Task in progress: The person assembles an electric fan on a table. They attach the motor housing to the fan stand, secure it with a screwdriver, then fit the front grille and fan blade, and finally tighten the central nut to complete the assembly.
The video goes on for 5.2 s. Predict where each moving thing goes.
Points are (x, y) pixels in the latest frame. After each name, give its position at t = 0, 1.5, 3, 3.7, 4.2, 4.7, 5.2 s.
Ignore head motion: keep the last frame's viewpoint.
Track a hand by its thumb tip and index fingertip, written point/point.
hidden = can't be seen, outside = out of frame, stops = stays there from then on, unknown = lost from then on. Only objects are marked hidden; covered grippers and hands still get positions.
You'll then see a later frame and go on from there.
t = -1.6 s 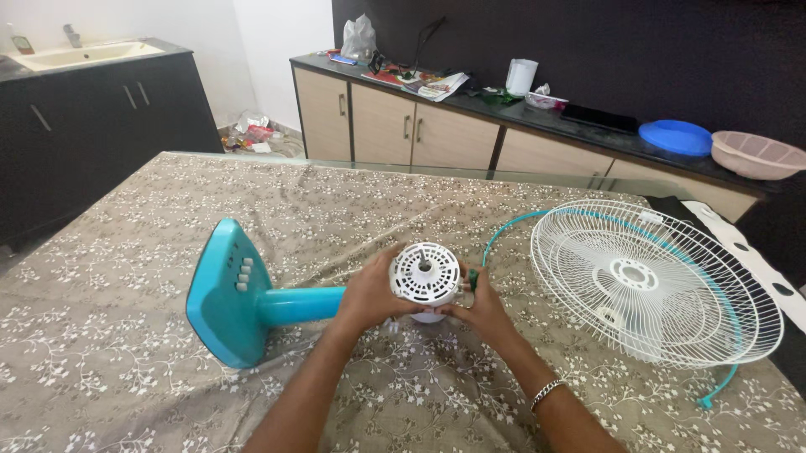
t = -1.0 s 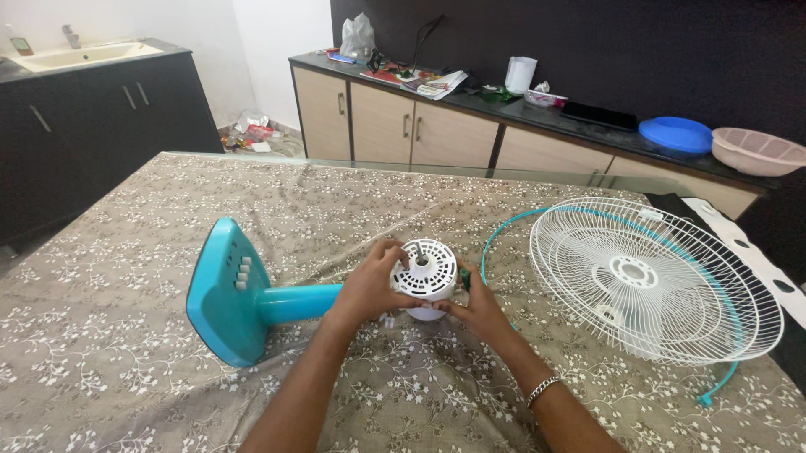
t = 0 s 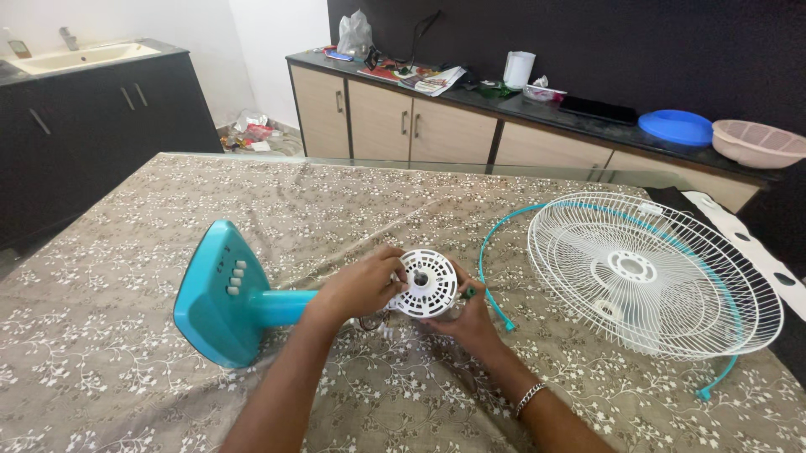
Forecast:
teal fan stand with white motor housing: (300, 306) (314, 306) (318, 300) stops
left hand: (404, 288)/(402, 279) (410, 290)/(401, 281) (411, 305)/(405, 298) (420, 296)/(411, 286) (422, 294)/(410, 292) (426, 297)/(411, 283) (426, 297)/(404, 281)
right hand: (423, 319)/(457, 286) (427, 322)/(459, 290) (423, 302)/(441, 264) (426, 303)/(436, 264) (426, 301)/(441, 272) stops

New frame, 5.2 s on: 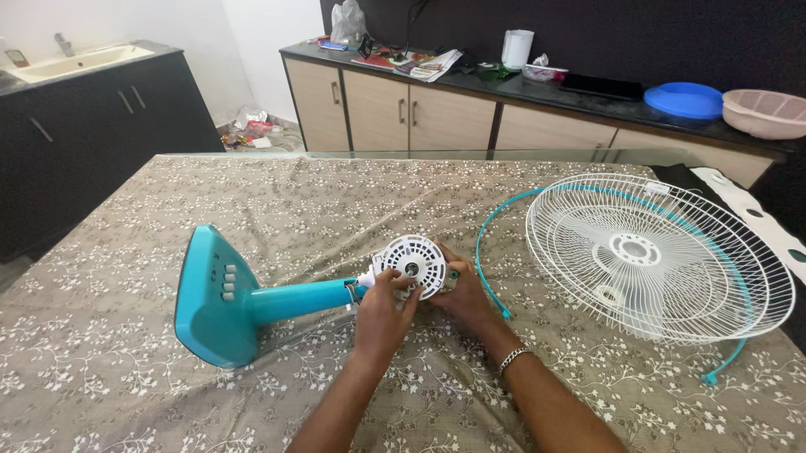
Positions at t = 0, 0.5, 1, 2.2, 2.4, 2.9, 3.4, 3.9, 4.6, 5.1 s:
green-handled screwdriver: (453, 276) (453, 275) (452, 274) (452, 274) (451, 274) (452, 273) (456, 269) (476, 253) (447, 264) (437, 265)
left hand: (419, 290)/(396, 274) (418, 289)/(394, 271) (420, 292)/(389, 272) (418, 289)/(391, 273) (415, 292)/(399, 278) (414, 293)/(402, 278) (403, 306)/(382, 248) (399, 296)/(376, 249) (402, 294)/(374, 259) (404, 295)/(372, 258)
right hand: (425, 298)/(436, 262) (424, 296)/(442, 266) (423, 295)/(444, 264) (422, 296)/(445, 265) (423, 296)/(443, 265) (426, 299)/(440, 268) (427, 298)/(448, 267) (468, 257)/(460, 245) (439, 271)/(446, 256) (426, 274)/(435, 255)

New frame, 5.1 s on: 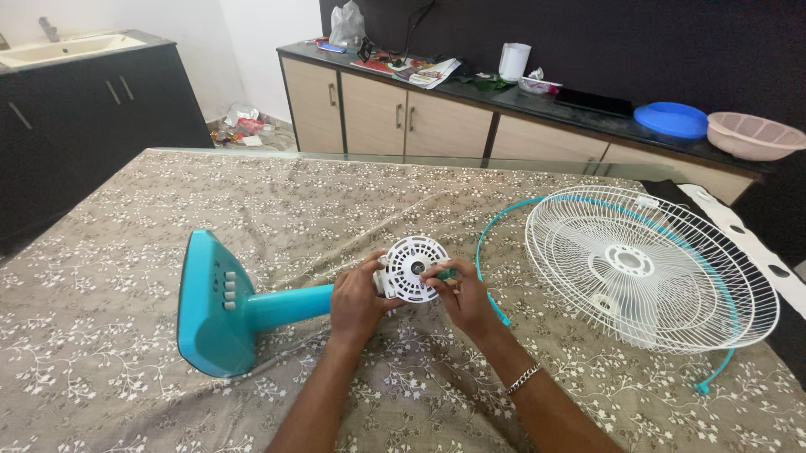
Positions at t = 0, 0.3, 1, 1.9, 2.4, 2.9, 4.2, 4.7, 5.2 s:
teal fan stand with white motor housing: (306, 302) (305, 303) (306, 302) (301, 303) (300, 294) (306, 295) (315, 323) stops
green-handled screwdriver: (443, 274) hidden hidden hidden hidden (444, 229) (457, 246) (456, 240) (440, 259)
left hand: (407, 303)/(378, 266) (408, 301)/(377, 264) (407, 300)/(376, 263) (408, 298)/(375, 249) (410, 270)/(384, 218) (419, 281)/(401, 217) (446, 301)/(426, 238) (445, 301)/(425, 237) (444, 310)/(426, 240)
right hand: (433, 283)/(442, 265) (432, 292)/(423, 279) (424, 292)/(416, 279) (423, 261)/(412, 244) (413, 263)/(401, 251) (440, 235)/(438, 218) (453, 255)/(454, 233) (453, 249)/(453, 228) (440, 268)/(434, 244)

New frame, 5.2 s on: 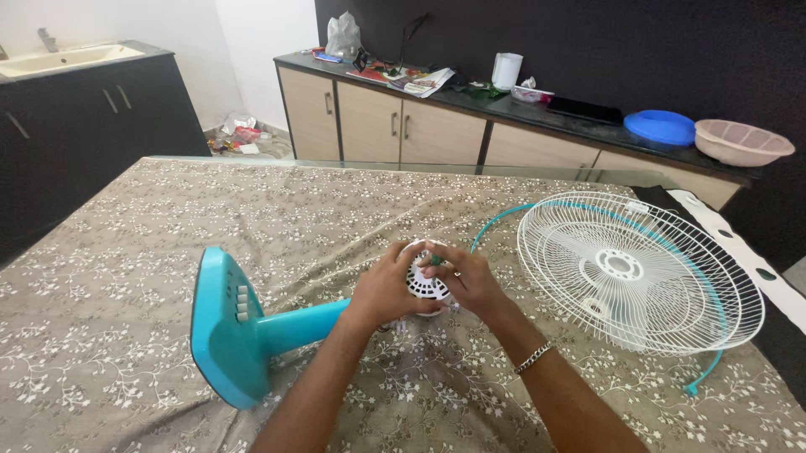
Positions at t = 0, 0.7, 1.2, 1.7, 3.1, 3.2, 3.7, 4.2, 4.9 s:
right hand: (436, 270)/(429, 246) (435, 296)/(423, 282) (436, 289)/(420, 275) (437, 280)/(425, 268) (435, 276)/(423, 261) (435, 280)/(421, 266) (430, 279)/(421, 268) (437, 273)/(430, 265) (428, 277)/(427, 261)

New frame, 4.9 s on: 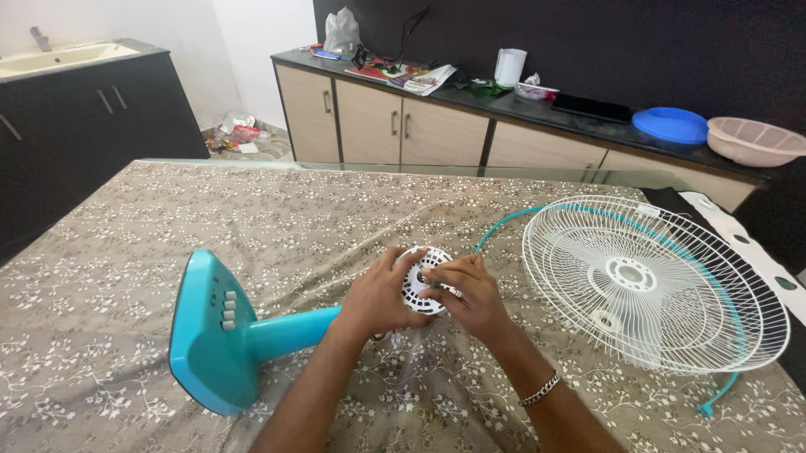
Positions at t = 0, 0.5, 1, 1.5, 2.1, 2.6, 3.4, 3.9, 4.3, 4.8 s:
green-handled screwdriver: hidden hidden hidden hidden hidden hidden (446, 286) (532, 278) (538, 296) (546, 319)
right hand: (428, 293)/(427, 276) (428, 292)/(427, 278) (428, 293)/(422, 282) (438, 290)/(418, 274) (434, 297)/(418, 277) (432, 296)/(426, 282) (428, 299)/(438, 278) (507, 273)/(506, 263) (522, 316)/(517, 303) (515, 326)/(522, 321)

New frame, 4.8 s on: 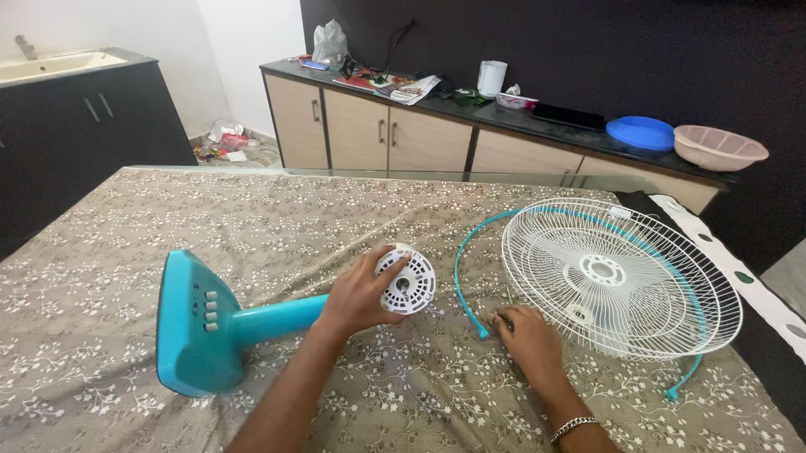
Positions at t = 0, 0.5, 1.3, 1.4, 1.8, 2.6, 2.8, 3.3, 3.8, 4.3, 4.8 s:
teal fan stand with white motor housing: (290, 317) (293, 310) (304, 318) (304, 318) (304, 320) (306, 301) (314, 281) stops
green-handled screwdriver: (510, 300) (518, 322) stops
left hand: (403, 318)/(408, 255) (402, 330)/(414, 285) (395, 345)/(419, 304) (391, 345)/(409, 302) (329, 398)/(310, 378) (246, 373)/(196, 338) (251, 332)/(210, 298) (275, 331)/(233, 317) (391, 315)/(372, 282) (388, 314)/(415, 287) (388, 300)/(415, 289)
right hand: (495, 320)/(503, 315) (477, 325)/(488, 319) (474, 332)/(483, 324) (473, 332)/(484, 320) (461, 328)/(470, 322) (416, 345)/(415, 354) (415, 333)/(416, 344) (410, 326)/(401, 335) (423, 321)/(428, 311) (414, 346)/(409, 321) (419, 333)/(408, 315)

